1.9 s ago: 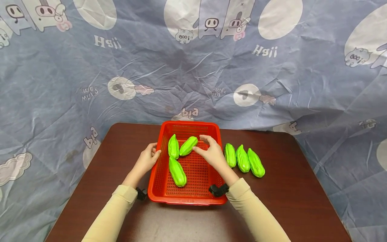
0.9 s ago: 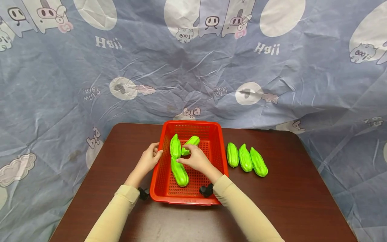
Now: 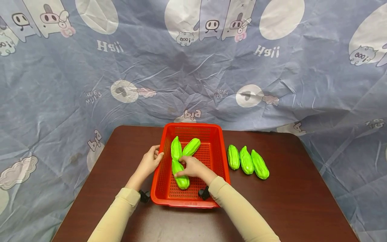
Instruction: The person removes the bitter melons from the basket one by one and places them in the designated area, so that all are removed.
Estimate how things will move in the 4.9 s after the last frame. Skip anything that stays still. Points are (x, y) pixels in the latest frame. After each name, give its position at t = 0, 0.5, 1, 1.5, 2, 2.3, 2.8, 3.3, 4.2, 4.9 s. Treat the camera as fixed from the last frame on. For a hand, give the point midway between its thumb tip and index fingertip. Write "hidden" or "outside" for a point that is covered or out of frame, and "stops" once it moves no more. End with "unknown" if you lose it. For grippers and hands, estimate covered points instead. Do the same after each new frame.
green bitter melon: (180, 175) (179, 174) (179, 175) (180, 170) (185, 158) (190, 152) (206, 147) (222, 145) (240, 157) (239, 172)
right hand: (181, 169) (182, 175) (182, 175) (183, 170) (188, 157) (194, 151) (211, 145) (227, 144) (246, 155) (245, 170)

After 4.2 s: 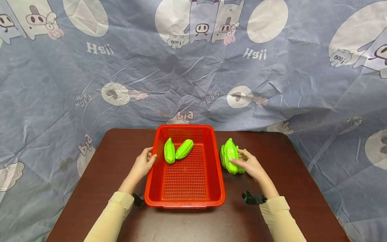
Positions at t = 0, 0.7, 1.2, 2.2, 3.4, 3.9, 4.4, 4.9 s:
green bitter melon: (232, 156) (232, 171) (232, 179) (233, 183) stops
right hand: (238, 154) (237, 169) (238, 178) (238, 182) (237, 181) (241, 179) (243, 167) (230, 154)

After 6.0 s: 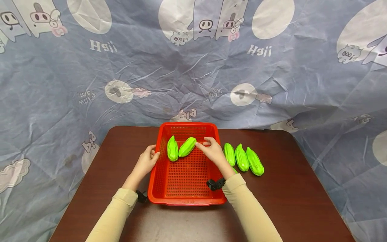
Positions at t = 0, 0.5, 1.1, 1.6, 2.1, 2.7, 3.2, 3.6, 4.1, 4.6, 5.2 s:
green bitter melon: (187, 147) (187, 147) (188, 147) (187, 147) (187, 147) (188, 147) (190, 146) (190, 147) (193, 146) (200, 143) (212, 141)
right hand: (204, 141) (199, 141) (195, 144) (193, 146) (193, 146) (192, 148) (194, 149) (194, 149) (197, 148) (205, 144) (218, 141)

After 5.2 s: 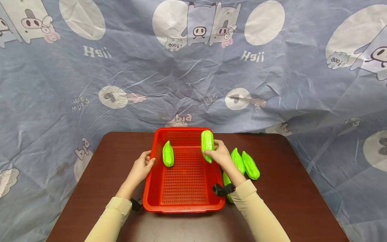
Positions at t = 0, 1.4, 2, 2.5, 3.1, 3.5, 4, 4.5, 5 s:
green bitter melon: (207, 145) (228, 152) (237, 159) (244, 169) (247, 180) (247, 185) (246, 187) stops
right hand: (214, 145) (234, 153) (244, 161) (250, 170) (253, 181) (253, 186) (252, 188) stops

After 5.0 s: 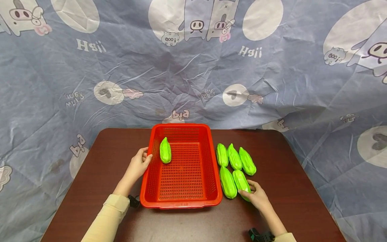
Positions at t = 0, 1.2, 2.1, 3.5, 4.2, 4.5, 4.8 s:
right hand: (248, 186) (250, 183) (247, 166) (208, 149) (193, 147) (186, 145) (181, 144)

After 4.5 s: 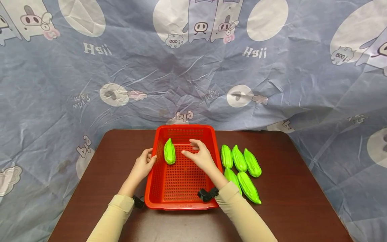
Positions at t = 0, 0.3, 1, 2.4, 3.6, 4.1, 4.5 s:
right hand: (190, 146) (185, 146) (179, 145) (175, 151) (175, 155) (175, 154) (176, 151)

